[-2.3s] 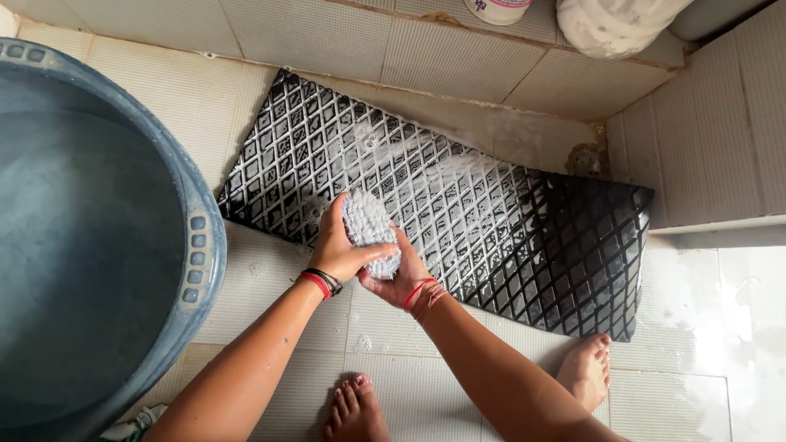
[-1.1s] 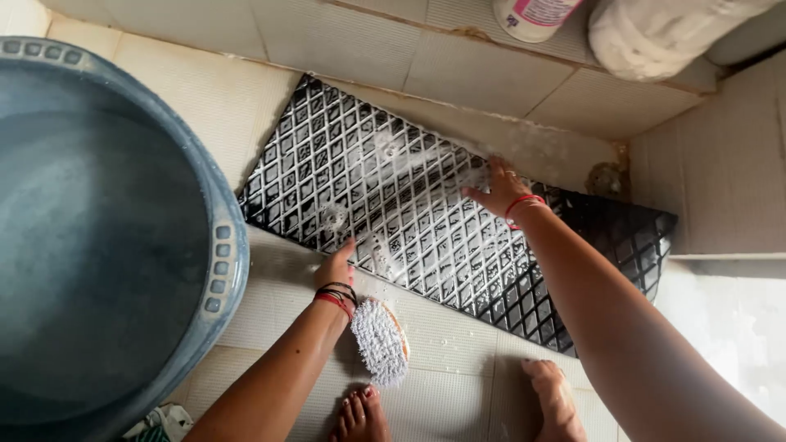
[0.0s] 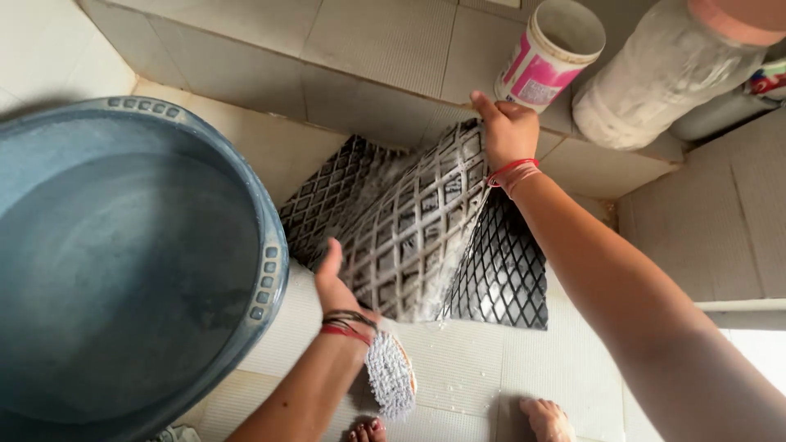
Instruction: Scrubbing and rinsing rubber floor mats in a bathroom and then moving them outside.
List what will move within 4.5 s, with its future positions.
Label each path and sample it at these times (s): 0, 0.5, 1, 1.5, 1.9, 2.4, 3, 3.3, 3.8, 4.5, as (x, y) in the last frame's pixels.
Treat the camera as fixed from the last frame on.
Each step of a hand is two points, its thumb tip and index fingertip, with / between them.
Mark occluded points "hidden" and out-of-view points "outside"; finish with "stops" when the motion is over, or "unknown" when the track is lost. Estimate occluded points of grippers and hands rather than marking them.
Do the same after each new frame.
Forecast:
black diamond-pattern rubber mat: (411, 227) (387, 183) (402, 187) (388, 207) (403, 218) (407, 226) (425, 239) (437, 256) (446, 251) (461, 249)
left hand: (331, 236)/(349, 246) (338, 194)/(295, 208) (346, 216)/(330, 209) (367, 265)/(344, 286) (483, 291)/(455, 261) (482, 284)/(452, 249) (522, 294)/(491, 259) (551, 284)/(545, 268) (328, 260)/(290, 292) (371, 213)/(354, 221)
right hand: (477, 93)/(493, 131) (454, 193)/(454, 153) (488, 258)/(460, 223) (456, 254)/(436, 222) (457, 255)/(442, 224) (515, 248)/(512, 212) (549, 255)/(545, 232) (548, 234)/(549, 203) (479, 201)/(469, 169) (453, 201)/(456, 177)

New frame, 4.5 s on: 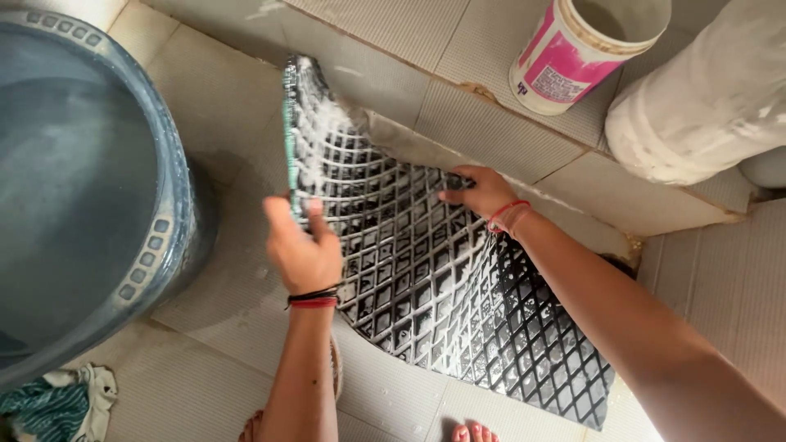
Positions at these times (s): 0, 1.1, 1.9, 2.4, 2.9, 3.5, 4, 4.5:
black diamond-pattern rubber mat: (418, 264) (401, 234) (411, 238) (403, 238) stops
oval scrub brush with white bristles: (335, 368) (335, 368) (335, 368) (335, 368) (335, 368) (371, 388) (504, 305) (583, 335)
left hand: (317, 203)/(298, 207) (523, 323)/(482, 269) (430, 304)/(393, 276) (510, 277)/(503, 279) (400, 323)/(362, 301) (396, 374)/(357, 330) (509, 302)/(476, 271) (580, 353)/(605, 326)
right hand: (438, 201)/(453, 173) (548, 313)/(551, 266) (484, 330)/(471, 276) (550, 260)/(551, 266) (438, 305)/(450, 320) (420, 344)/(410, 330) (521, 343)/(496, 279) (613, 392)/(627, 297)

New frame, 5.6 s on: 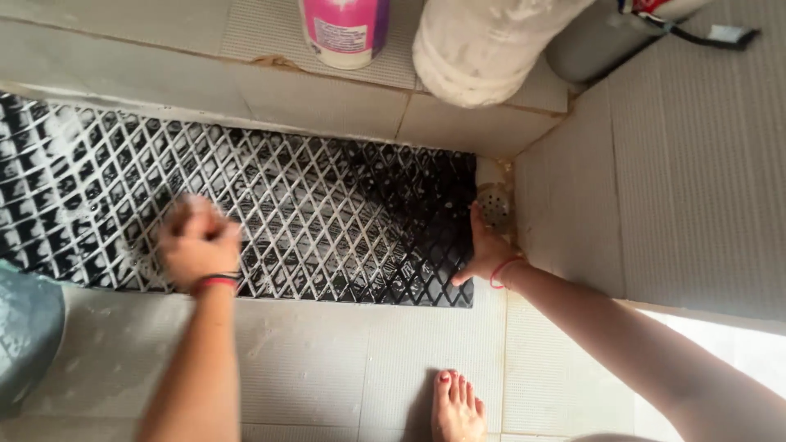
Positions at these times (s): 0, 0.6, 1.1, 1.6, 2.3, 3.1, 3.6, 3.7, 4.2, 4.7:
black diamond-pattern rubber mat: (221, 209) (234, 204) (233, 210) (235, 213) (246, 209) (268, 203) (271, 205) (265, 207) (251, 208) (251, 208)
oval scrub brush with white bristles: (200, 223) (265, 186) (439, 247) (303, 153) (402, 151) (477, 157) (469, 152) (470, 168) (403, 160) (366, 167)
left hand: (233, 227)/(217, 217) (286, 193)/(279, 184) (447, 263)/(457, 237) (325, 172)/(296, 153) (416, 192)/(402, 167) (479, 203)/(485, 173) (468, 196)/(474, 166) (466, 218)/(469, 191) (406, 203)/(412, 170) (373, 198)/(368, 172)
right hand: (456, 285)/(477, 199) (495, 199)/(484, 205) (475, 202)/(466, 201) (466, 227)/(473, 211) (477, 219)/(471, 211) (516, 176)/(483, 194) (508, 176)/(497, 179) (520, 183)/(494, 193) (519, 199)/(489, 218) (495, 197)/(484, 218)

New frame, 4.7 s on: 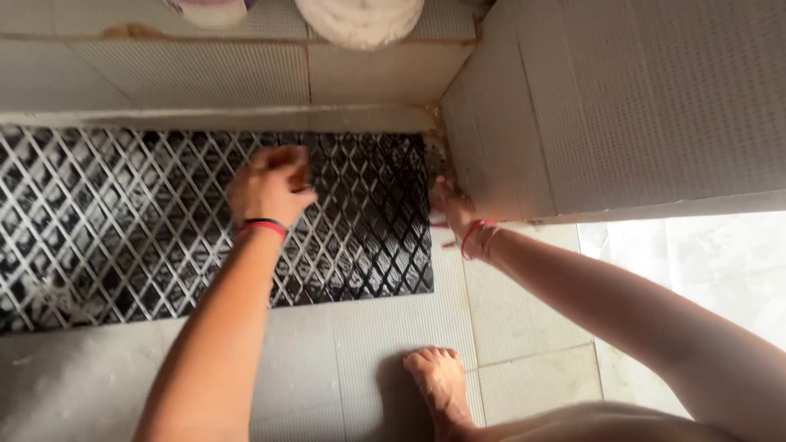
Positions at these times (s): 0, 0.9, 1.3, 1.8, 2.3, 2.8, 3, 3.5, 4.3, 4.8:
black diamond-pattern rubber mat: (160, 225) (173, 225) (171, 227) (177, 218) (172, 227) (164, 230) (169, 229) (171, 229) (164, 225) (171, 225)
oval scrub brush with white bristles: (282, 168) (388, 239) (412, 273) (398, 261) (369, 265) (249, 200) (406, 276) (324, 245) (353, 248) (342, 225)
left hand: (310, 192)/(300, 164) (394, 267)/(403, 247) (407, 277)/(427, 264) (400, 276)/(410, 256) (395, 276)/(385, 263) (286, 223)/(270, 209) (416, 298)/(424, 278) (352, 264)/(350, 241) (367, 272)/(372, 238) (355, 260)/(346, 193)
right hand: (440, 177)/(434, 198) (440, 190)/(429, 225) (441, 186)/(435, 210) (426, 220)/(431, 198) (423, 245)/(425, 196) (414, 238)/(427, 199) (410, 222)/(426, 200) (403, 218)/(411, 203) (426, 274)/(389, 203) (418, 271)/(423, 184)

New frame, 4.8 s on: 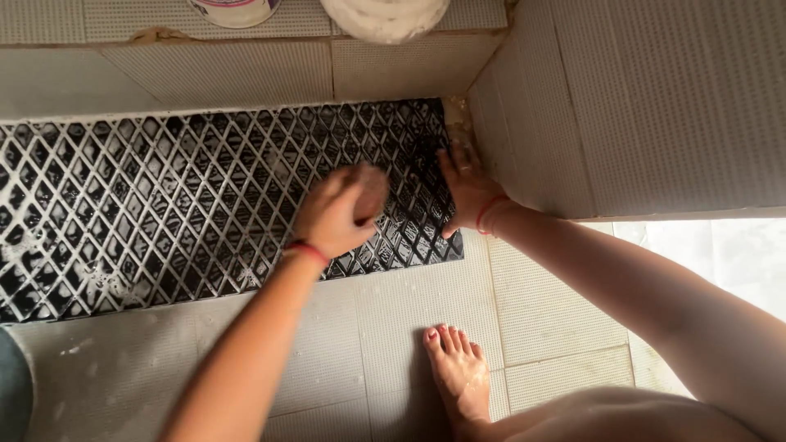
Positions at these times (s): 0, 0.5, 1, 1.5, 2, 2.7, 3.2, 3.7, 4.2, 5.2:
oval scrub brush with white bristles: (362, 196) (309, 195) (449, 239) (428, 211) (416, 206) (451, 241) (454, 247) (437, 215) (459, 229) (445, 199)
left hand: (378, 230)/(364, 163) (330, 234)/(331, 196) (454, 264)/(467, 244) (436, 235)/(447, 213) (428, 237)/(434, 214) (462, 262)/(458, 237) (451, 271)/(458, 239) (445, 243)/(449, 209) (460, 264)/(463, 251) (443, 207)/(444, 183)
right hand: (443, 238)/(441, 148) (443, 241)/(447, 163) (453, 165)/(453, 157) (474, 158)/(462, 162) (480, 166)/(465, 171) (485, 171)/(463, 186) (482, 169)/(460, 187) (484, 165)/(463, 183) (491, 157)/(466, 172) (487, 148)/(464, 157)

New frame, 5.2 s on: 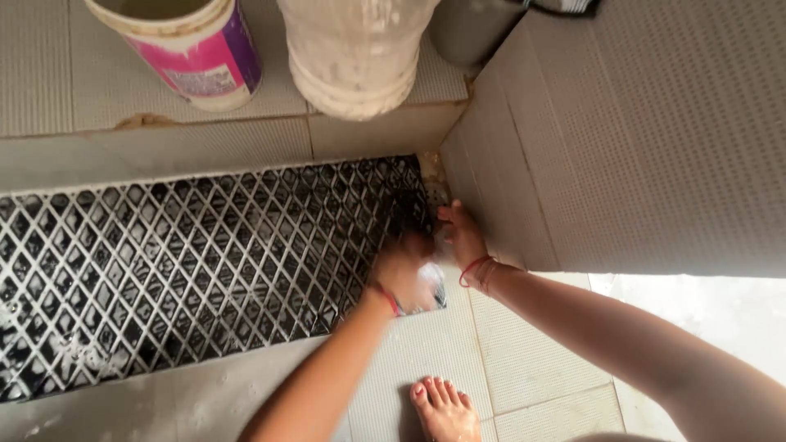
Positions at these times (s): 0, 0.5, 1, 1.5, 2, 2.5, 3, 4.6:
black diamond-pattern rubber mat: (166, 273) (164, 283) (159, 289) (150, 286) (144, 289) (146, 280) (146, 281) (166, 280)
oval scrub brush with white bristles: (420, 254) (314, 244) (83, 331) (339, 305) (181, 284) (109, 247) (352, 229) (388, 241)
left hand: (419, 262)/(419, 238) (353, 256)/(330, 234) (138, 316)/(92, 309) (364, 317)/(360, 288) (192, 271)/(190, 264) (108, 215)/(121, 222) (371, 249)/(363, 214) (394, 248)/(391, 228)
right hand: (459, 203)/(438, 209) (429, 220)/(415, 220) (353, 322)/(335, 262) (379, 330)/(347, 251) (364, 312)/(352, 223) (377, 294)/(370, 202) (382, 293)/(369, 205) (409, 228)/(414, 206)

